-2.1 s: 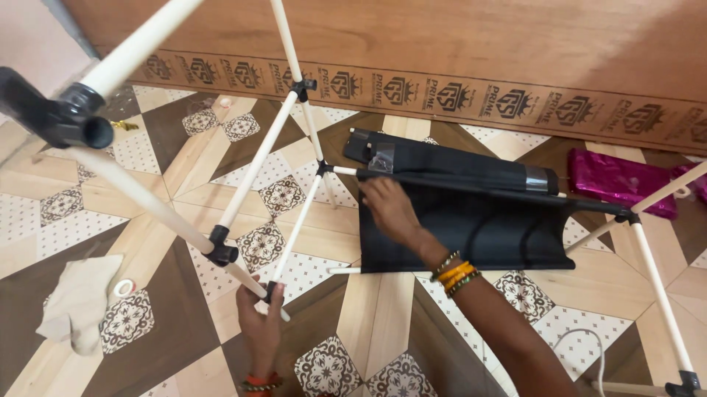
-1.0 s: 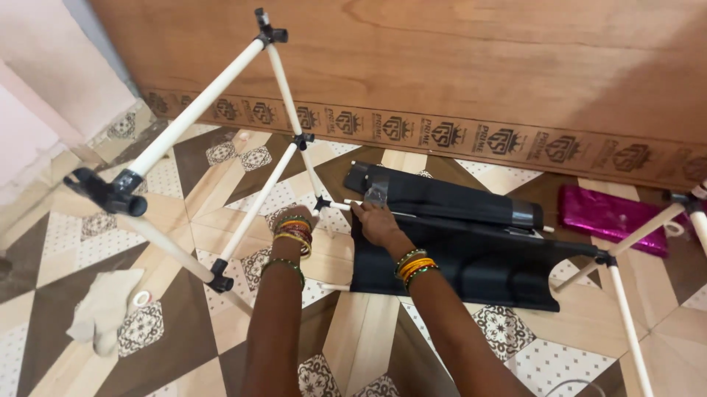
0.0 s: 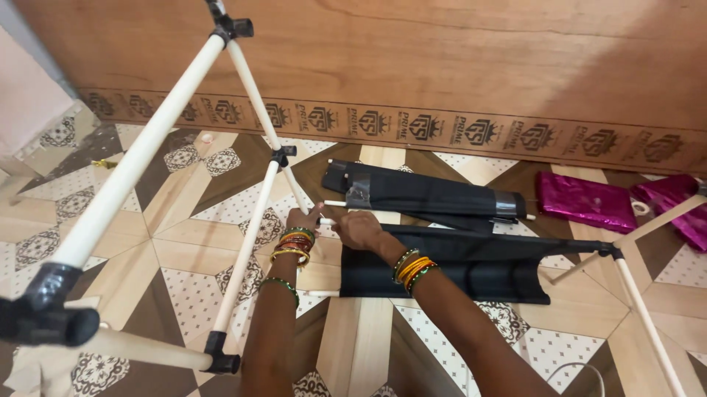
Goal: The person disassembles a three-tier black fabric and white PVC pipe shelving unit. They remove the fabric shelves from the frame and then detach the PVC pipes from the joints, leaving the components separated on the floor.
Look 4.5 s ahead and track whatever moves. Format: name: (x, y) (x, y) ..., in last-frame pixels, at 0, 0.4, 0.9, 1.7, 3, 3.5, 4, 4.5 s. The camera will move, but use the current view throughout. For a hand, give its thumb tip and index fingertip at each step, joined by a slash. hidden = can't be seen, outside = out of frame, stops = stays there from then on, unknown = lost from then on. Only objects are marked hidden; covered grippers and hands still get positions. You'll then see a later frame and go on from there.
white PVC ladder-shaped side frame: (247, 245) (250, 256) (239, 238) (253, 239) (225, 211) (259, 225) (270, 241) (270, 241)
black fabric shelf with rods: (453, 262) (454, 263) (458, 258) (459, 258) (479, 272) stops
left hand: (325, 203)/(318, 217) (326, 199)/(317, 214) (328, 192)/(313, 207) (333, 195)/(319, 211) (336, 242)/(333, 254) (341, 258)/(332, 269) (331, 232)/(318, 224) (406, 255)/(379, 248)
right hand: (334, 229)/(326, 203) (329, 224)/(335, 215) (336, 220)/(339, 213) (339, 220)/(337, 210) (353, 239)/(352, 226) (359, 247)/(352, 233) (375, 254)/(366, 237) (430, 249)/(434, 224)

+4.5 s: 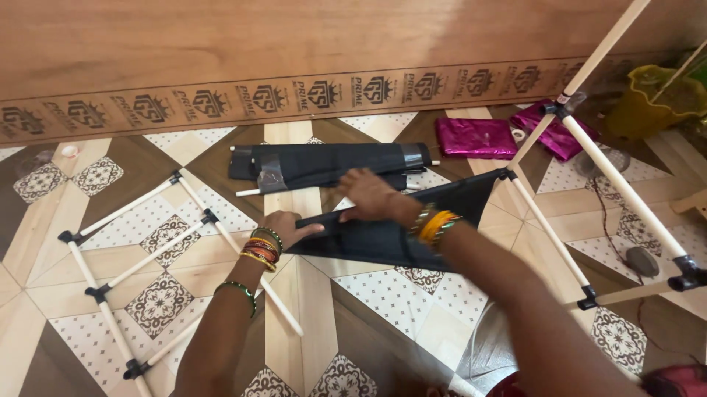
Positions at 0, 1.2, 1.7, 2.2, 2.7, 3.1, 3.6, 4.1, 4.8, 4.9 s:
black fabric shelf with rods: (392, 232) (336, 230) (317, 234) (324, 241) (306, 249) (296, 247) (278, 247) (272, 256) (273, 253) (268, 256)
white PVC side frame with red sticker: (624, 185) (491, 168) (492, 166) (480, 177) (484, 167) (484, 169) (489, 159) (496, 171) (493, 152) (495, 141)
white PVC cross pipe: hidden (593, 42) (600, 33) (549, 82) (566, 50) (579, 53) (622, 24) (632, 73) (655, 17) outside
white PVC pipe with black corner joint: hidden (632, 203) (648, 194) (619, 234) (622, 217) (625, 222) (654, 196) (655, 249) (669, 191) (674, 164)
left hand: (322, 230)/(296, 229) (365, 186)/(354, 166) (388, 172)/(385, 173) (387, 179)/(377, 179) (367, 182)/(361, 183) (394, 159)/(392, 151) (381, 165)/(369, 169) (386, 159)/(371, 166) stops
right hand: (343, 218)/(342, 193) (415, 145)/(414, 152) (404, 151)/(405, 154) (400, 153)/(402, 146) (399, 148)/(401, 145) (397, 145)/(399, 140) (392, 143)/(394, 143) (393, 138)/(394, 142) stops

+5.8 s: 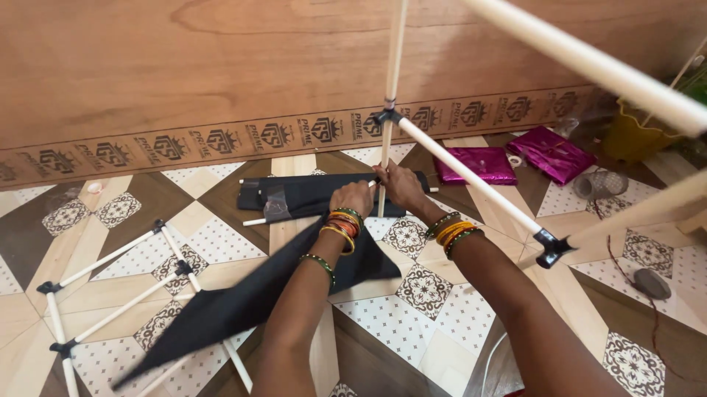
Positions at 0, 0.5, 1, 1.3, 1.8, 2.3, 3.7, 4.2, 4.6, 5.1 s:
black fabric shelf with rods: (265, 289) (256, 296) (255, 297) (262, 279) (253, 276) (248, 260) (281, 228) (335, 175) (335, 204) (335, 204)
white PVC side frame with red sticker: (470, 176) (466, 177) (470, 192) (485, 160) (482, 137) (487, 132) (532, 144) (536, 130) (526, 87) (403, 197)
white PVC cross pipe: (585, 61) (573, 68) (562, 112) (658, 16) hidden hidden hidden hidden hidden (442, 63)
white PVC pipe with black corner joint: (641, 212) (639, 221) (639, 271) (651, 175) (651, 86) (639, 83) (634, 151) (664, 119) (673, 42) (536, 125)
left hand: (376, 185)/(363, 193) (374, 184)/(362, 193) (376, 178)/(364, 190) (376, 183)/(360, 192) (374, 191)/(360, 197) (389, 190)/(374, 183) (319, 231)/(319, 224) (362, 184)/(355, 164) (378, 150)/(367, 140) (317, 30)/(310, 50)
right hand: (377, 168)/(382, 170) (374, 167)/(379, 169) (376, 165)/(380, 164) (376, 163)/(378, 167) (376, 170)/(382, 175) (380, 183)/(379, 173) (415, 174)/(422, 186) (414, 174)/(423, 183) (404, 170)/(404, 173) (312, 265)/(329, 265)

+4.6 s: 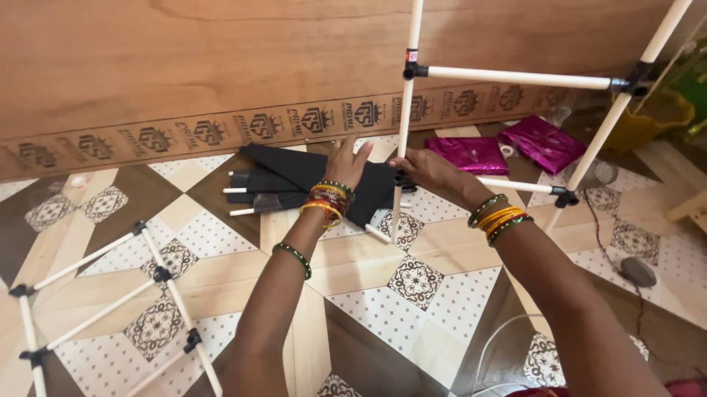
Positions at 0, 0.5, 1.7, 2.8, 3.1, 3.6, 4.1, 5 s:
white PVC side frame with red sticker: (519, 77) (394, 190) (326, 198) (320, 197) (323, 194) (324, 192) (323, 187) (302, 186)
white PVC cross pipe: hidden (431, 55) (344, 81) (328, 76) (329, 75) (327, 77) (322, 69) (276, 64)
white PVC pipe with black corner joint: (666, 30) (525, 117) (462, 132) (448, 121) (451, 117) (451, 114) (438, 123) (402, 132)
left hand: (371, 143)/(360, 133) (299, 25)/(295, 44) (194, 49)/(207, 74) (172, 59)/(202, 85) (149, 57)/(201, 80) (160, 48)/(203, 79) (164, 40)/(177, 60) (291, 73)/(272, 46)
right hand: (397, 163)/(398, 165) (307, 258)/(324, 258) (252, 96)/(244, 75) (279, 95)/(271, 65) (310, 85)/(307, 68) (305, 103)/(285, 58) outside outside/(397, 54)

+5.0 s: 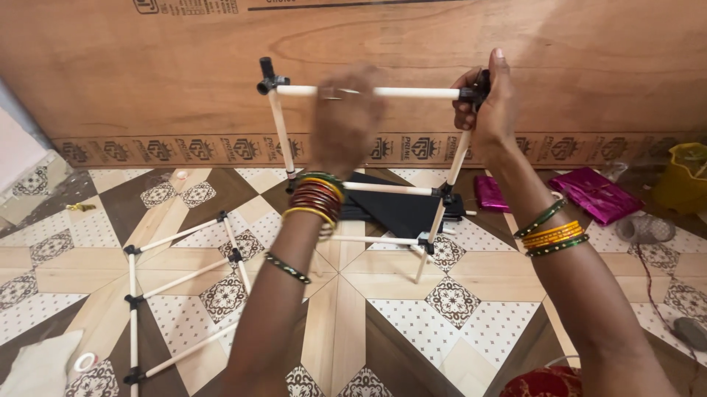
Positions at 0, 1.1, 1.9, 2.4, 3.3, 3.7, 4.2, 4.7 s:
white PVC side frame with red sticker: (373, 187) (356, 199) (357, 200) (349, 203) (358, 194) (360, 190) (362, 182) (364, 176)
white PVC cross pipe: (370, 93) (347, 117) (351, 128) (340, 134) (344, 148) (295, 197) (215, 224) (268, 200)
white PVC pipe with black corner joint: (461, 152) (444, 151) (443, 152) (438, 150) (448, 150) (450, 131) (453, 124) (452, 118)
left hand: (384, 99)/(376, 80) (434, 107)/(436, 85) (437, 100)/(440, 82) (441, 96)/(431, 110) (429, 107)/(418, 122) (364, 169)/(350, 177) (285, 173)/(271, 181) (301, 162)/(281, 163)
right hand: (503, 53)/(464, 92) (485, 71)/(458, 91) (485, 68)/(462, 90) (478, 68)/(455, 91) (481, 59)/(461, 85) (451, 78)/(449, 88) (444, 104)/(444, 137) (449, 112)/(438, 135)

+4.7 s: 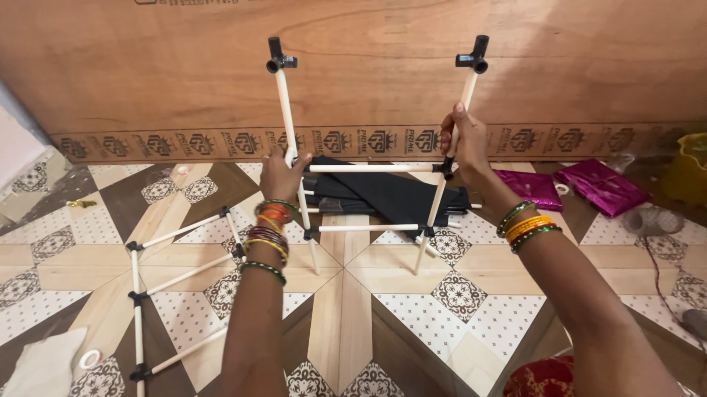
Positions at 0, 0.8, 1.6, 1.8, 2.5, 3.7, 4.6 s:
white PVC side frame with red sticker: (372, 169) (357, 175) (355, 177) (352, 171) (347, 170) (356, 191) (416, 171)
white PVC cross pipe: (276, 193) (393, 197) (393, 204) (383, 204) (375, 204) (391, 225) (350, 218)
white PVC pipe with black corner joint: (463, 110) (452, 114) (461, 113) (447, 122) (445, 114) (416, 113) (377, 94)
left hand: (309, 154)/(289, 156) (437, 192)/(427, 180) (439, 187)/(435, 175) (429, 193)/(426, 192) (425, 186)/(420, 183) (433, 205)/(426, 203) (364, 208)/(355, 197)
right hand: (460, 103)/(448, 128) (431, 116)/(439, 138) (441, 99)/(442, 135) (426, 121)/(443, 145) (425, 109)/(442, 134) (392, 116)/(383, 111) (352, 83)/(346, 73)

